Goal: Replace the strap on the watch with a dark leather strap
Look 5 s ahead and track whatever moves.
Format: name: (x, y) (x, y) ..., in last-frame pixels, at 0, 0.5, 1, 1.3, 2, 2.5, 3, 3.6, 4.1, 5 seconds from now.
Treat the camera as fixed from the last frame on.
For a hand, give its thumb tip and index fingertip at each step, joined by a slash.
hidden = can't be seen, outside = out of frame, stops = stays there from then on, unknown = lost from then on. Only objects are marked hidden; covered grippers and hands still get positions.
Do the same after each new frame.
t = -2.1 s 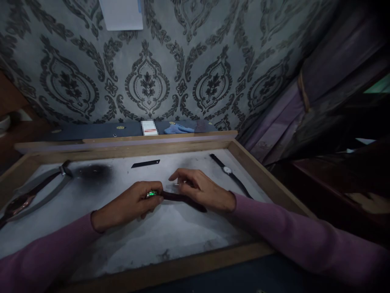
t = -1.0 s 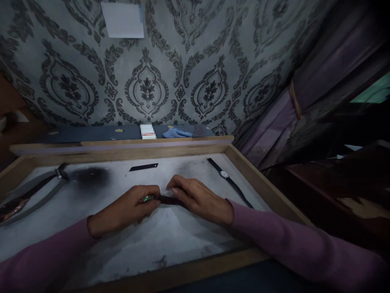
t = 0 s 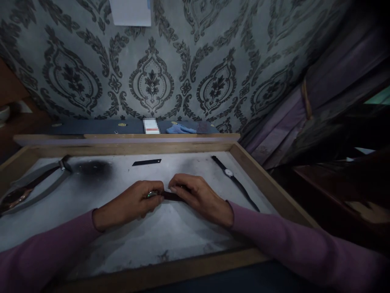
dark leather strap: (175, 197) (175, 197) (174, 197) (173, 197) (174, 198) (172, 199) stops
left hand: (165, 199)/(164, 205) (165, 199)/(162, 206) (165, 198)/(165, 205) (164, 199)/(164, 206) (162, 198)/(162, 207) (163, 197)/(163, 205) (163, 198)/(163, 202) (162, 200)/(160, 198) stops
right hand: (172, 188)/(173, 196) (175, 187)/(178, 192) (173, 189)/(179, 196) (171, 190)/(174, 197) (171, 190)/(167, 198) (171, 192)/(167, 198) (171, 193)/(167, 201) (169, 196)/(168, 206) (169, 197)/(165, 205) (169, 195)/(165, 201)

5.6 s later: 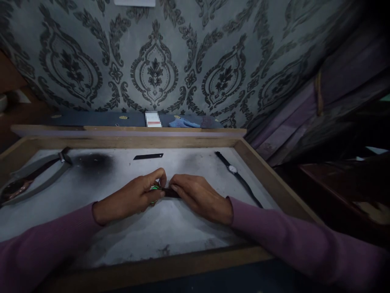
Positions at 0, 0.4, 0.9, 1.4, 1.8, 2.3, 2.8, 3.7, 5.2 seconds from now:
left hand: (163, 194)/(162, 191) (164, 194)/(162, 191) (165, 193)/(161, 191) (165, 193)/(162, 189) (164, 193)/(162, 190) (164, 195)/(160, 189) (160, 200)/(158, 194) (163, 197)/(153, 198) (162, 198)/(153, 198)
right hand: (173, 187)/(171, 193) (172, 192)/(168, 193) (176, 191)/(171, 195) (173, 190)/(166, 193) (171, 194)/(164, 193) (171, 195)/(162, 191) (172, 191)/(162, 187) (171, 190)/(168, 191) (170, 189)/(162, 189)

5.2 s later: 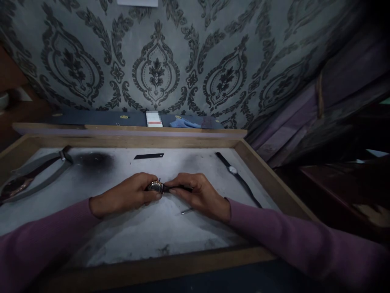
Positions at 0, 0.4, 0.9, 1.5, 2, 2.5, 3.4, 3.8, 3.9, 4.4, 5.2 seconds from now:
right hand: (170, 189)/(162, 188) (170, 190)/(161, 189) (170, 190)/(162, 190) (169, 191)/(163, 192) (169, 192)/(165, 190) (169, 193)/(163, 190) (169, 192)/(161, 189) (169, 193)/(161, 190) (169, 193)/(161, 190) (168, 195)/(162, 194) (167, 198)/(171, 189)

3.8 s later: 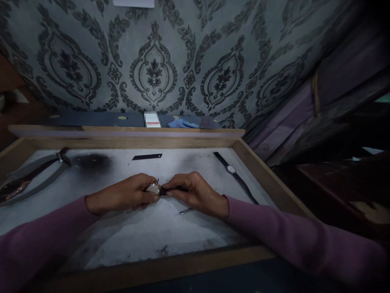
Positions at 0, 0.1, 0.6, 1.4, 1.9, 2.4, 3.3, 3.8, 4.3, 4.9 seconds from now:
dark leather strap: (172, 190) (172, 190) (172, 192) (173, 193) (173, 192) (173, 191) (179, 197) (177, 196) (176, 195) (171, 194)
thin metal pin tool: (185, 212) (185, 212) (185, 212) (185, 212) (185, 212) (185, 212) (185, 212) (185, 212) (168, 188) (165, 189)
left hand: (162, 200)/(152, 201) (162, 200)/(152, 201) (160, 201)/(150, 202) (165, 198)/(157, 202) (164, 196)/(158, 199) (163, 195)/(159, 198) (164, 196)/(159, 203) (164, 196)/(160, 202) (164, 195)/(160, 201) (164, 194)/(162, 200)
right hand: (167, 193)/(159, 191) (167, 194)/(159, 191) (167, 195)/(160, 194) (165, 198)/(169, 190) (164, 198)/(170, 189) (164, 198)/(171, 188) (187, 209)/(186, 210) (190, 206)/(189, 211) (173, 186)/(170, 191) (172, 190)/(170, 194)

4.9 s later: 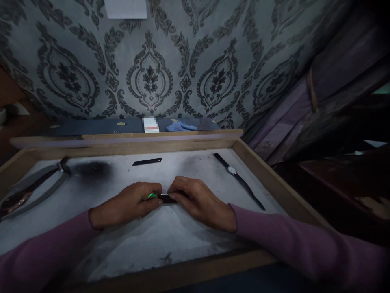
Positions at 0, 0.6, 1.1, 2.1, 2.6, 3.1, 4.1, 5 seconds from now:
silver watch case: (152, 196) (152, 196) (153, 197) (156, 199) (156, 199) hidden (159, 201) (158, 201)
dark leather strap: (171, 199) (171, 199) (170, 199) (172, 204) (173, 204) (175, 205) (180, 207) (179, 208)
right hand: (172, 195)/(170, 200) (172, 194)/(171, 199) (172, 193)/(173, 200) (171, 198)/(178, 204) (171, 198)/(180, 204) (173, 199)/(179, 203) (175, 200)/(180, 206) (173, 201)/(176, 208)

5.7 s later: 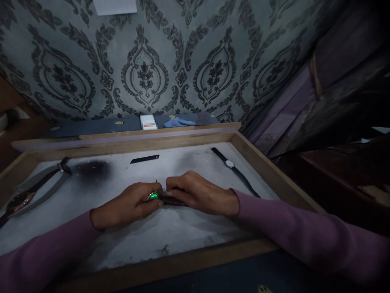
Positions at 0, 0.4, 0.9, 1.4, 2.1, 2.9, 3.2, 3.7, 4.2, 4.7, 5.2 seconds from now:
dark leather strap: (175, 201) (175, 202) (174, 203) (175, 204) (177, 202) (184, 205) (183, 202) (180, 198) (172, 195) (171, 196) (178, 195)
thin metal pin tool: hidden hidden hidden hidden hidden hidden (171, 189) hidden hidden hidden (171, 172)
right hand: (168, 193)/(173, 200) (167, 194)/(171, 201) (168, 197)/(171, 206) (167, 197)/(166, 204) (169, 195)/(167, 200) (169, 196)/(170, 202) (171, 189)/(173, 194) (178, 183)/(167, 190) (169, 194)/(166, 198) (169, 196)/(165, 200) (177, 176)/(164, 167)

